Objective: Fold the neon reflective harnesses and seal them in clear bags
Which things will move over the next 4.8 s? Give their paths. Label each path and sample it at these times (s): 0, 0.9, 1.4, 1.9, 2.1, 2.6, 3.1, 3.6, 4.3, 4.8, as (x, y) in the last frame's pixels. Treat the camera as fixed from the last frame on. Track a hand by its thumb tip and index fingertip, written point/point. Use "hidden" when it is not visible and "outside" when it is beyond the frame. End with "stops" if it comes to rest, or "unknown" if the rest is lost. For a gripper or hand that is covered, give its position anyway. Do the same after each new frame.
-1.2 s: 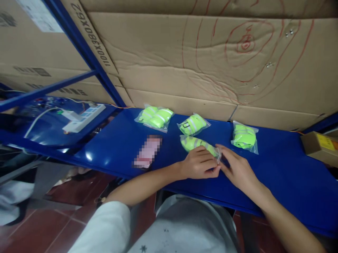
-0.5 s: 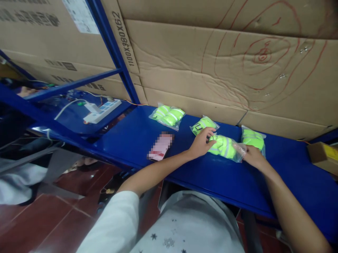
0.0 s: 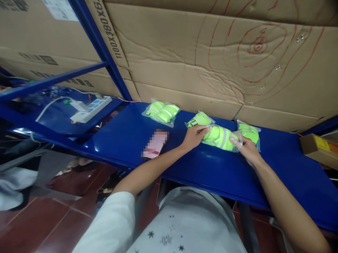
neon reflective harness: (220, 138) (260, 127) (276, 126) (214, 141) (215, 143) (219, 135) (215, 141) (207, 148) (207, 154) (211, 161)
clear plastic bag: (222, 138) (172, 102) (232, 123) (228, 124) stops
left hand: (210, 130)/(210, 130) (167, 94)/(160, 91) (230, 124)/(219, 117) (221, 145)/(222, 147) (217, 142)/(220, 143) (214, 139)/(214, 133) (210, 151)/(205, 137) (200, 160)/(213, 150) (211, 161)/(212, 146) (206, 167)/(212, 155)
right hand: (227, 141)/(226, 140) (276, 124)/(269, 121) (292, 125)/(285, 121) (213, 161)/(211, 151) (219, 151)/(220, 142) (241, 131)/(228, 131) (228, 138)/(227, 134) (209, 161)/(206, 147) (219, 170)/(215, 153) (260, 174)/(259, 159)

